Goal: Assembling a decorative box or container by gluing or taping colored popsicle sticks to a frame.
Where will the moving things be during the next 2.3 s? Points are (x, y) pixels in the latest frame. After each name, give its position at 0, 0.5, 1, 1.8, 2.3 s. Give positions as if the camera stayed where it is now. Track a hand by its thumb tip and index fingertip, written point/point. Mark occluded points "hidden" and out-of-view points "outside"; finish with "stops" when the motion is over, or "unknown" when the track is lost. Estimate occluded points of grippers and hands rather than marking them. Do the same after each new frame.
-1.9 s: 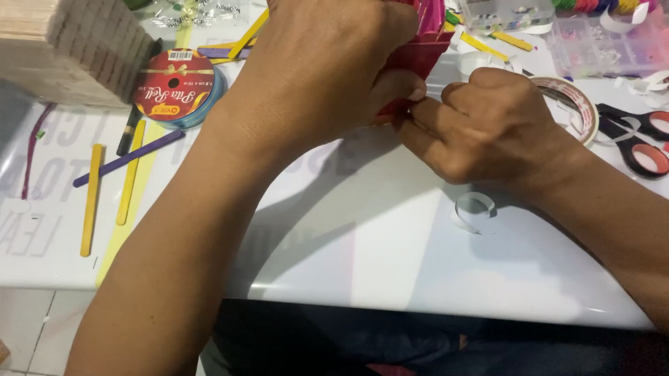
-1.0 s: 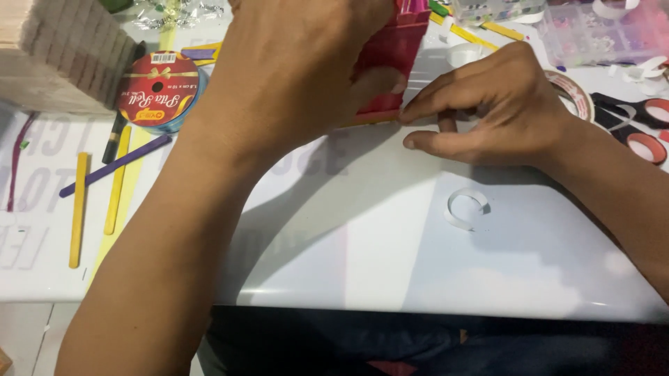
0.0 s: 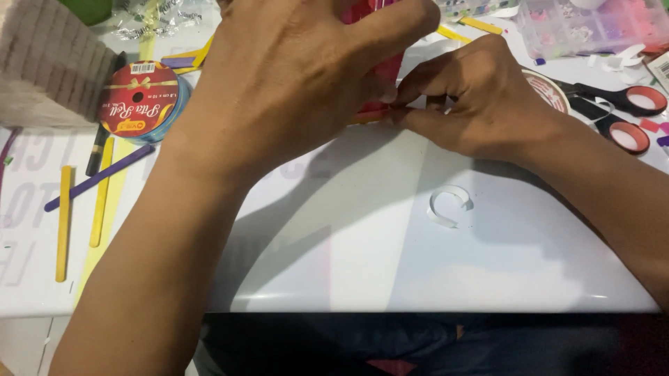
colorful popsicle stick box: (374, 57) (372, 77) (343, 50) (369, 56) (371, 59)
left hand: (340, 43)/(372, 51) (343, 25)/(347, 57) (328, 75)/(308, 36) (352, 55)/outside (354, 60)/(388, 18)
right hand: (395, 112)/(411, 112) (394, 115)/(389, 108) (384, 116)/(389, 108) (399, 119)/(384, 115) (391, 120)/(388, 118)

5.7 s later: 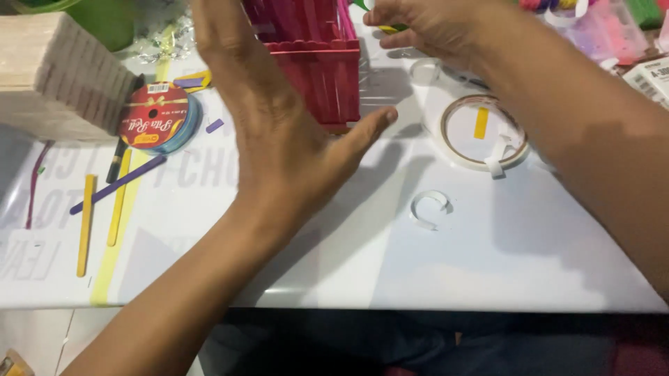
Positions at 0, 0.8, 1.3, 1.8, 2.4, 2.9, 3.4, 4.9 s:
colorful popsicle stick box: (308, 57) (323, 73) (295, 85) (295, 83) (302, 86) (302, 85) (332, 64) (325, 68)
left hand: (397, 103)/outside (319, 175)/(207, 13) (313, 151)/(241, 33) (313, 146)/(245, 27) (319, 152)/(259, 33) (315, 148)/(266, 39) (343, 157)/(216, 23) (293, 167)/(231, 34)
right hand: (368, 20)/(373, 13) (427, 36)/outside (313, 154)/(260, 41) (297, 151)/(281, 41) (303, 143)/(289, 46) (321, 135)/(291, 43) (404, 92)/outside (397, 133)/(369, 9)

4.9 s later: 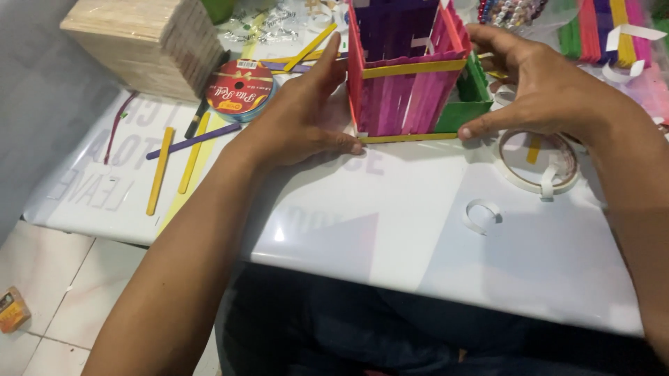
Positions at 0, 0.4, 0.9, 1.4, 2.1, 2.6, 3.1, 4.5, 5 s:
colorful popsicle stick box: (413, 71) (410, 68) (415, 73) (433, 80) (418, 75) (417, 86) (411, 96) (423, 114) (415, 115)
left hand: (360, 153)/(340, 27) (358, 137)/(361, 53) (367, 143)/outside (377, 123)/(400, 79) (382, 148)/outside (375, 156)/(380, 26) (369, 157)/(353, 20) (370, 165)/(360, 46) (370, 165)/(370, 53)
right hand: (463, 139)/(458, 30) (444, 131)/(456, 1) (440, 138)/(443, 16) (477, 147)/(469, 34) (485, 143)/(472, 53) (485, 160)/(473, 61) (476, 172)/(458, 69) (473, 191)/(473, 94) (467, 195)/(466, 90)

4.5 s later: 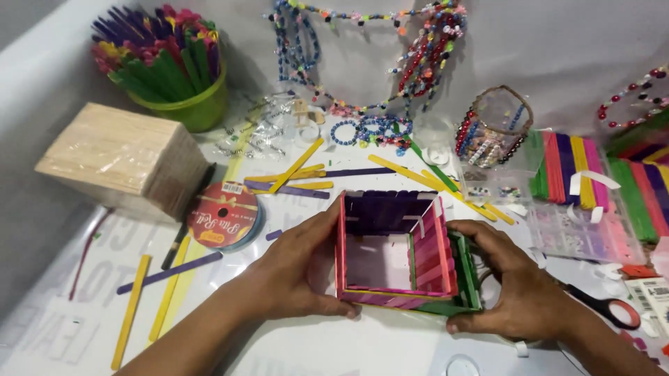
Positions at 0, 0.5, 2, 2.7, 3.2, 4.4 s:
left hand: (350, 319)/(343, 195) (350, 324)/(353, 205) (340, 311)/(346, 191) (341, 313)/(355, 207) (348, 316)/(336, 178) (344, 316)/(334, 177)
right hand: (450, 327)/(449, 223) (444, 333)/(442, 227) (446, 327)/(444, 215) (422, 315)/(431, 254) (456, 324)/(450, 214) (460, 348)/(443, 218)

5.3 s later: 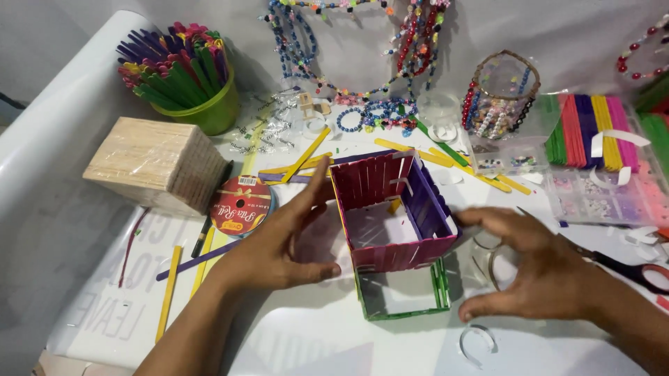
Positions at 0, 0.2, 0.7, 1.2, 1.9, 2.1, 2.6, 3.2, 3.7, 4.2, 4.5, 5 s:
colorful popsicle stick box: (395, 228) (396, 231) (398, 233) (398, 233) (396, 235) (394, 236) (390, 238) (391, 240) (387, 241) (392, 245) (393, 249) (403, 242)
left hand: (337, 265)/(327, 164) (339, 288)/(343, 177) (358, 298)/(328, 156) (368, 273)/(338, 154) (365, 277)/(365, 181) (365, 279)/(364, 183) (362, 280)/(364, 187) (351, 288)/(349, 178) (361, 287)/(365, 188) (350, 286)/(355, 179) (347, 279)/(353, 182) (328, 292)/(322, 163)
right hand: (467, 324)/(457, 216) (459, 321)/(456, 230) (452, 319)/(443, 238) (461, 284)/(452, 174) (438, 290)/(435, 171) (437, 290)/(437, 171) (436, 294)/(432, 174) (448, 301)/(441, 173) (432, 298)/(434, 181) (431, 303)/(424, 183) (440, 293)/(433, 183) (470, 284)/(459, 177)

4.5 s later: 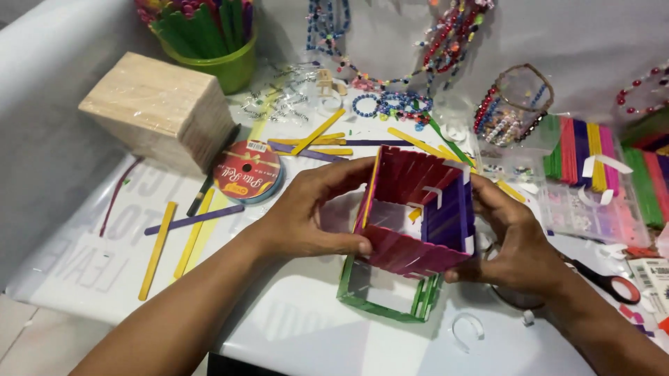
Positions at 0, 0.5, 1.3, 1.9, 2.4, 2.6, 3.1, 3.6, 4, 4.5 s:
left hand: (368, 250)/(382, 157) (339, 263)/(353, 133) (349, 270)/(394, 215) (348, 267)/(384, 228) (349, 263)/(380, 225) (349, 264)/(384, 221) (354, 270)/(356, 130) (358, 262)/(352, 134) (354, 267)/(361, 139) (354, 267)/(364, 140)
right hand: (444, 278)/(449, 174) (470, 274)/(474, 172) (430, 280)/(429, 207) (425, 338)/(462, 234) (422, 335)/(455, 236) (424, 341)/(453, 226) (452, 292)/(473, 176) (430, 296)/(442, 197) (430, 290)/(428, 228) (427, 289)/(426, 236)

